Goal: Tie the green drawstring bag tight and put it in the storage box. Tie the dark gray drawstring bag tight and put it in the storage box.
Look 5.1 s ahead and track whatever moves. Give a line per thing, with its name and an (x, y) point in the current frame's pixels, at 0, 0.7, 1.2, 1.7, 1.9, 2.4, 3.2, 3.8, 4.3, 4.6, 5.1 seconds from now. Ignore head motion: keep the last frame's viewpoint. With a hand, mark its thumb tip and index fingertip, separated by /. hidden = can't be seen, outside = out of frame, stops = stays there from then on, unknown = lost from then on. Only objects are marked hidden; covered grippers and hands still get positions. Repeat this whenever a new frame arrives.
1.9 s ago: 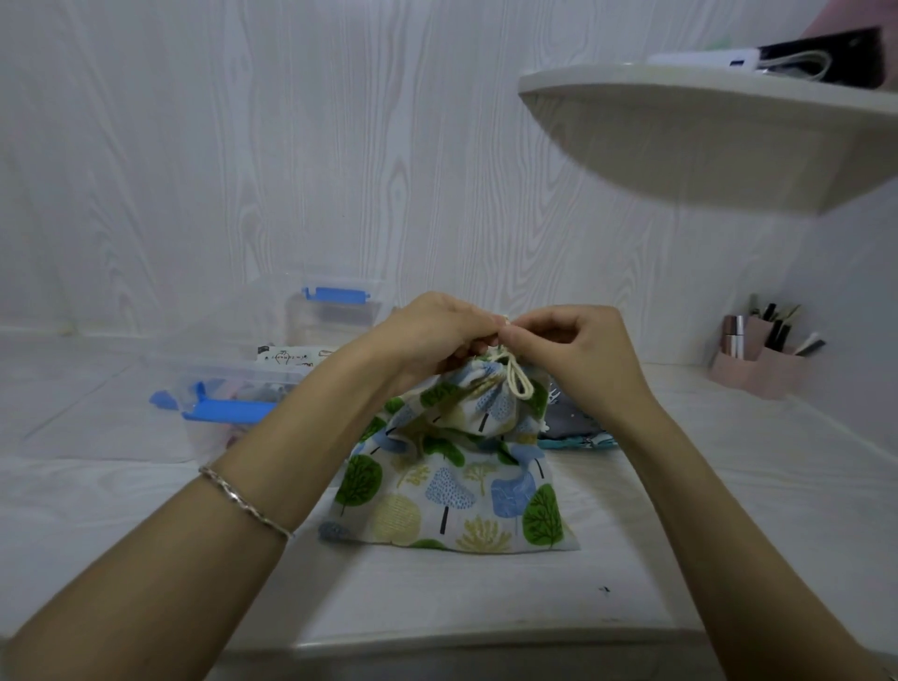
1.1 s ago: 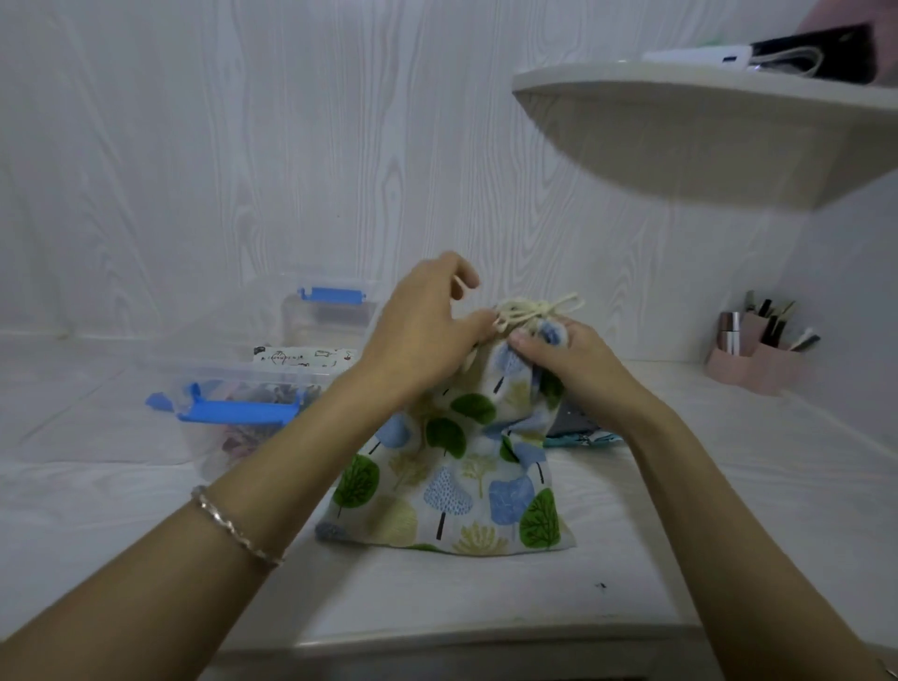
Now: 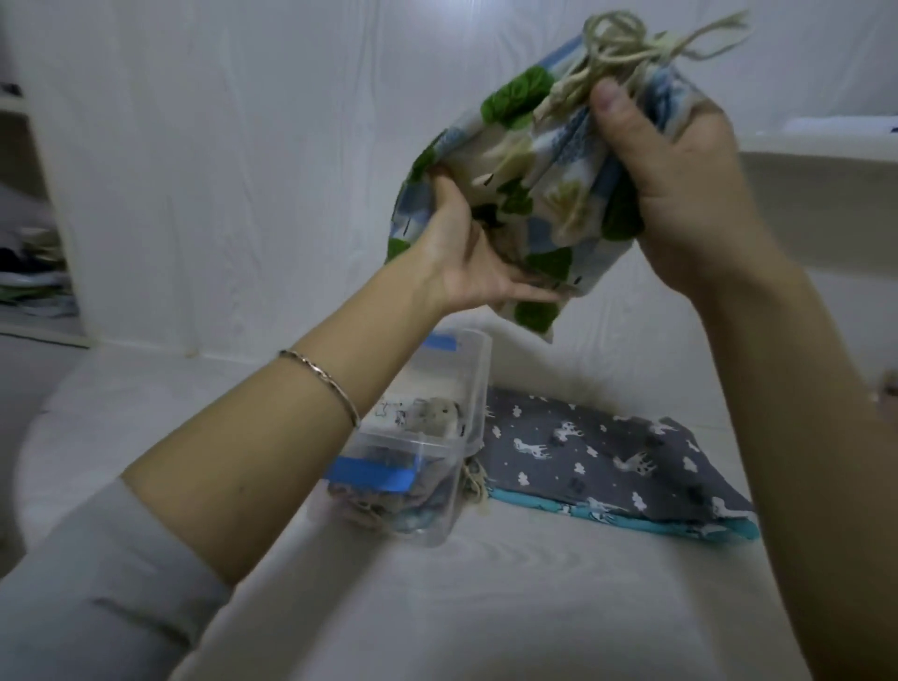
green tree-print drawstring bag: (530, 185) (436, 337) (415, 391) (422, 405) (421, 395) (426, 412) (423, 426) (413, 398) stops
dark gray unicorn drawstring bag: (603, 459) (603, 459) (603, 459) (603, 459) (603, 459) (603, 459) (603, 459) (603, 459) (667, 473) (761, 509) (664, 407)
left hand: (451, 157)/(541, 211) (385, 279)/(427, 337) (387, 420)/(406, 423) (354, 465)/(385, 454) (360, 462)/(369, 454) (378, 464)/(389, 456) (374, 452)/(375, 449) (534, 441)/(533, 436) (511, 444)/(519, 435) (581, 394)/(600, 388) (582, 379)/(584, 413)
right hand: (594, 94)/(574, 91) (428, 319)/(416, 321) (427, 334)/(429, 352) (435, 399)/(445, 397) (441, 372)/(442, 354) (380, 380)/(395, 379) (402, 422)/(408, 407) (560, 433)/(548, 412) (558, 491)/(541, 461) (592, 413)/(587, 418) (645, 337)/(629, 348)

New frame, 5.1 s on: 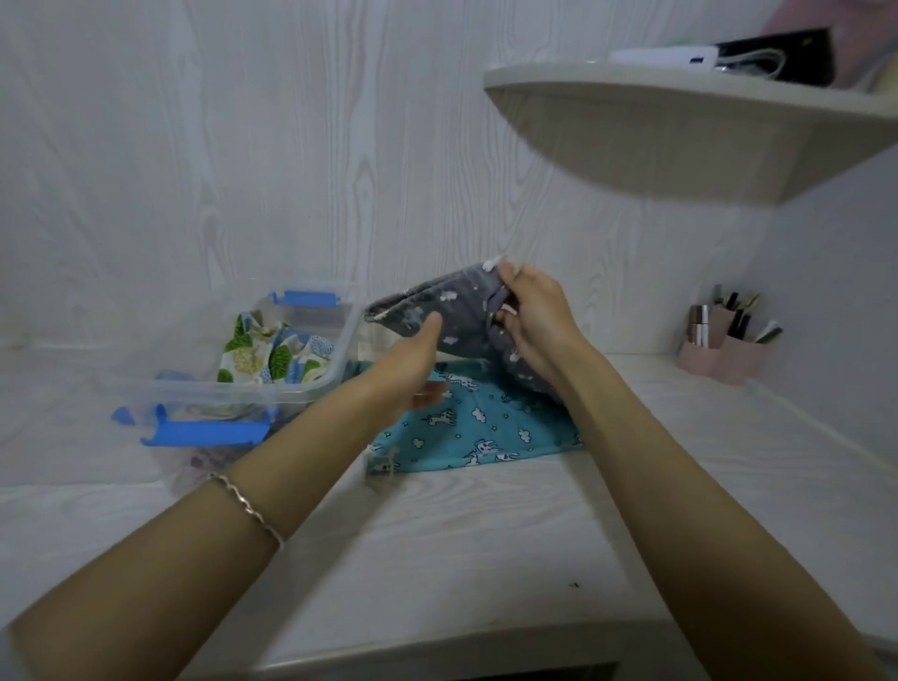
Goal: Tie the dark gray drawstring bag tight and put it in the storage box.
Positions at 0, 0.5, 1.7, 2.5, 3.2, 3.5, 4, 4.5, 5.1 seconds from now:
dark gray unicorn drawstring bag: (470, 316) (525, 339) (453, 442) (436, 454) (444, 450) (453, 436) (447, 436) (442, 444) (448, 447)
left hand: (441, 313)/(451, 347) (395, 253)/(435, 286) (436, 153)/(442, 191) (464, 265)/(463, 291) (468, 238)/(458, 292) (460, 257)/(453, 292) (486, 271)/(444, 304) (467, 268)/(438, 312) (465, 260)/(443, 307)
right hand: (498, 268)/(484, 279) (595, 217)/(606, 246) (471, 306)/(465, 313) (464, 249)/(452, 285) (461, 242)/(449, 254) (465, 277)/(486, 284) (482, 311)/(466, 325) (455, 285)/(443, 292) (449, 291)/(444, 249)

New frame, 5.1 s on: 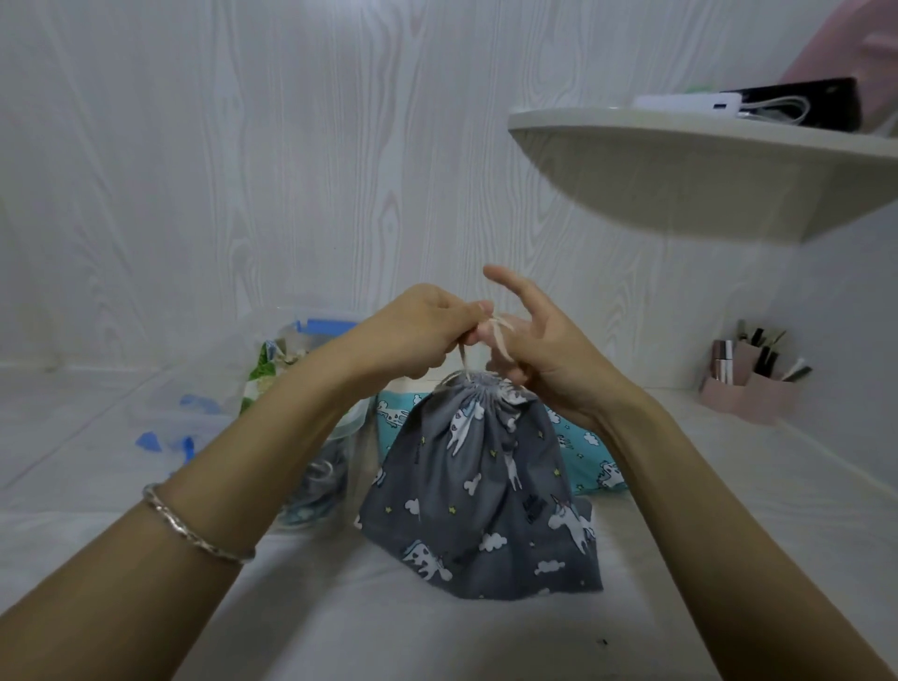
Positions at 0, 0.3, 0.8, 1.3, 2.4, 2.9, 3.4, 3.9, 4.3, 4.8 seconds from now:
dark gray unicorn drawstring bag: (480, 498) (487, 480) (479, 520) (482, 494) (486, 496) (482, 486) (484, 474) (491, 510) (485, 513) (480, 517)
left hand: (493, 301)/(471, 348) (484, 298)/(452, 357) (508, 290)/(487, 317) (489, 349)/(488, 372) (515, 354)/(506, 371) (500, 334)/(499, 358) (469, 334)/(465, 348) (485, 350)/(476, 356) (490, 363)/(495, 341) (487, 382)/(482, 382)
right hand: (476, 331)/(471, 288) (582, 271)/(558, 273) (479, 373)/(457, 412) (515, 344)/(497, 359) (521, 360)/(520, 377) (506, 341)/(514, 343) (550, 350)/(539, 365) (483, 387)/(486, 404) (483, 397)/(485, 409) (501, 378)/(494, 372)

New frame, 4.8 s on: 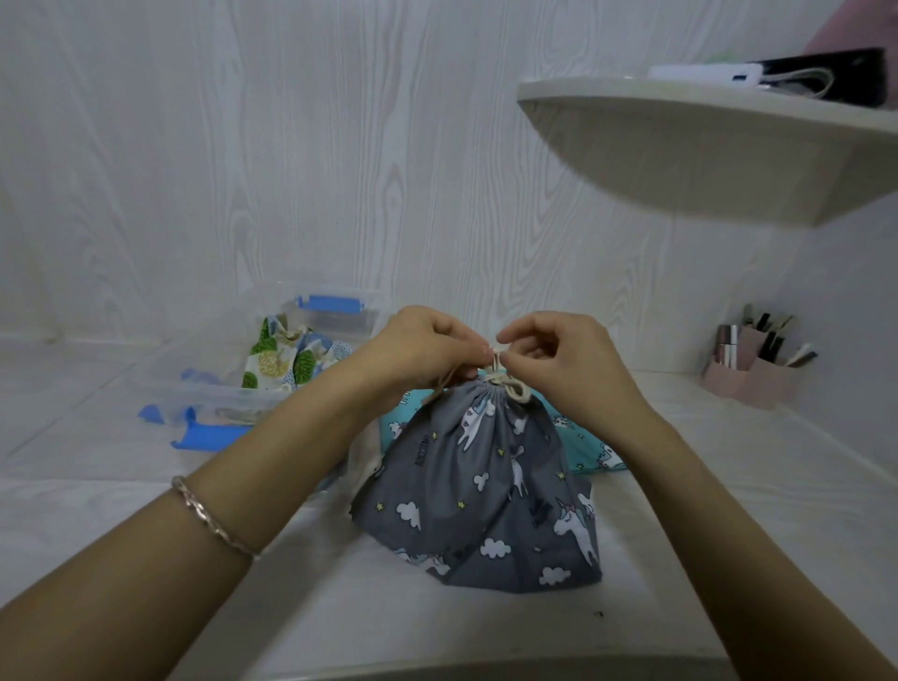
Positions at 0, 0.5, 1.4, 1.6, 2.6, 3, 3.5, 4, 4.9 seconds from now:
dark gray unicorn drawstring bag: (481, 491) (484, 494) (482, 466) (475, 487) (538, 245) (386, 126) (305, 283) (279, 355) (315, 354)
left hand: (490, 359)/(486, 359) (503, 352)/(504, 353) (465, 329)/(473, 327) (479, 332)/(485, 328) (469, 250)/(549, 356) (308, 119)/(434, 168) (242, 213)/(320, 257) (289, 333)/(302, 338) (316, 420)/(325, 415)
right hand: (505, 355)/(498, 349) (515, 366)/(501, 368) (549, 351)/(549, 359) (497, 414)/(484, 357) (552, 69)/(548, 62) outside (276, 276)/(263, 259) (260, 342)/(261, 366) (325, 340)/(330, 343)

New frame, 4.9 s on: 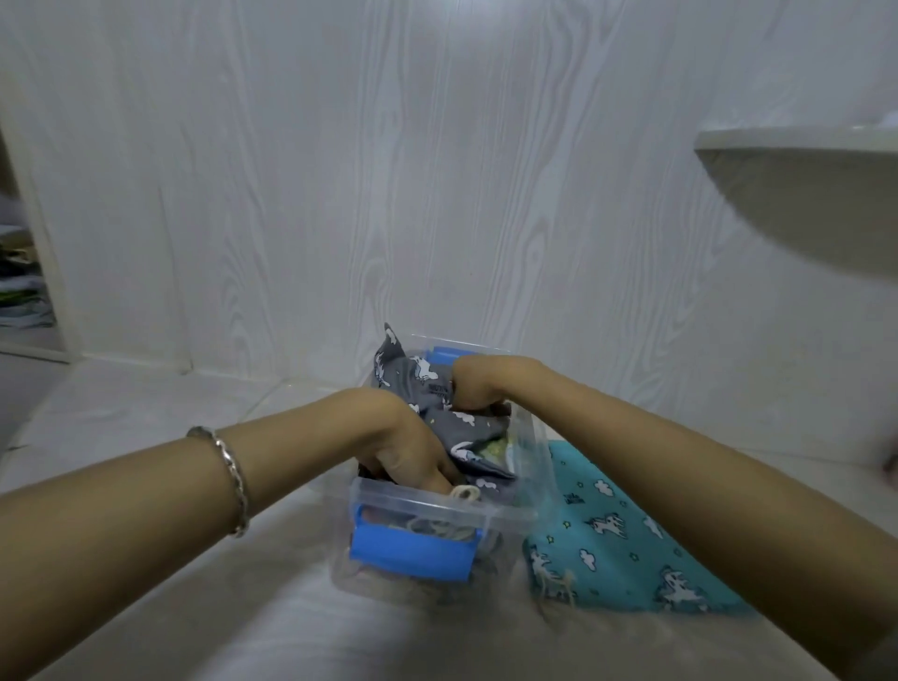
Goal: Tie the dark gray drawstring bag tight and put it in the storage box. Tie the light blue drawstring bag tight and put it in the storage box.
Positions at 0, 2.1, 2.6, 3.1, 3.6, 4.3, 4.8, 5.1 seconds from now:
dark gray unicorn drawstring bag: (449, 418) hidden (663, 545) stops
light blue unicorn drawstring bag: (615, 541) (615, 541) (615, 541) (707, 531) (707, 532) (731, 517) (714, 524) (712, 595)

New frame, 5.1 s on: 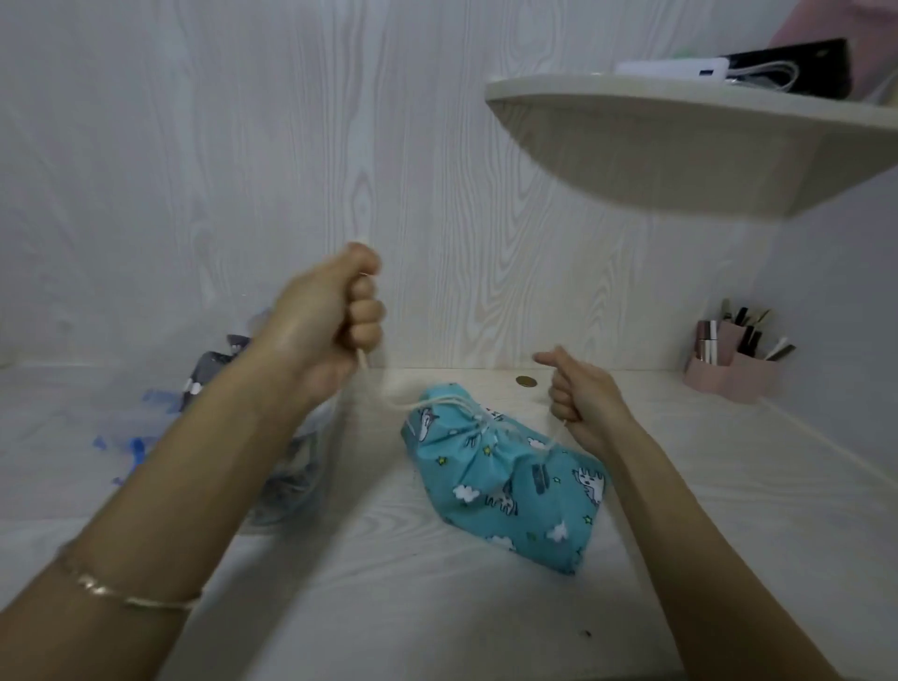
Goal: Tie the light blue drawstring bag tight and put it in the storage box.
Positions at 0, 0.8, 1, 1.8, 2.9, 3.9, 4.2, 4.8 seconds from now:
light blue unicorn drawstring bag: (505, 477) (488, 519) (496, 516) (488, 522) (486, 523) (502, 509) (498, 496) (498, 499)
left hand: (372, 262)/(364, 271) (496, 337)/(494, 400) (490, 357)/(491, 380) (480, 372)/(465, 412) (509, 316)/(522, 333) (524, 416)/(521, 440) (502, 402)/(494, 404) (505, 389)/(496, 401)
right hand: (550, 352)/(533, 363) (476, 349)/(474, 385) (496, 344)/(490, 363) (470, 417)/(462, 413) (489, 442)/(454, 437) (510, 393)/(512, 429) (498, 424)/(499, 392) (490, 420)/(478, 413)

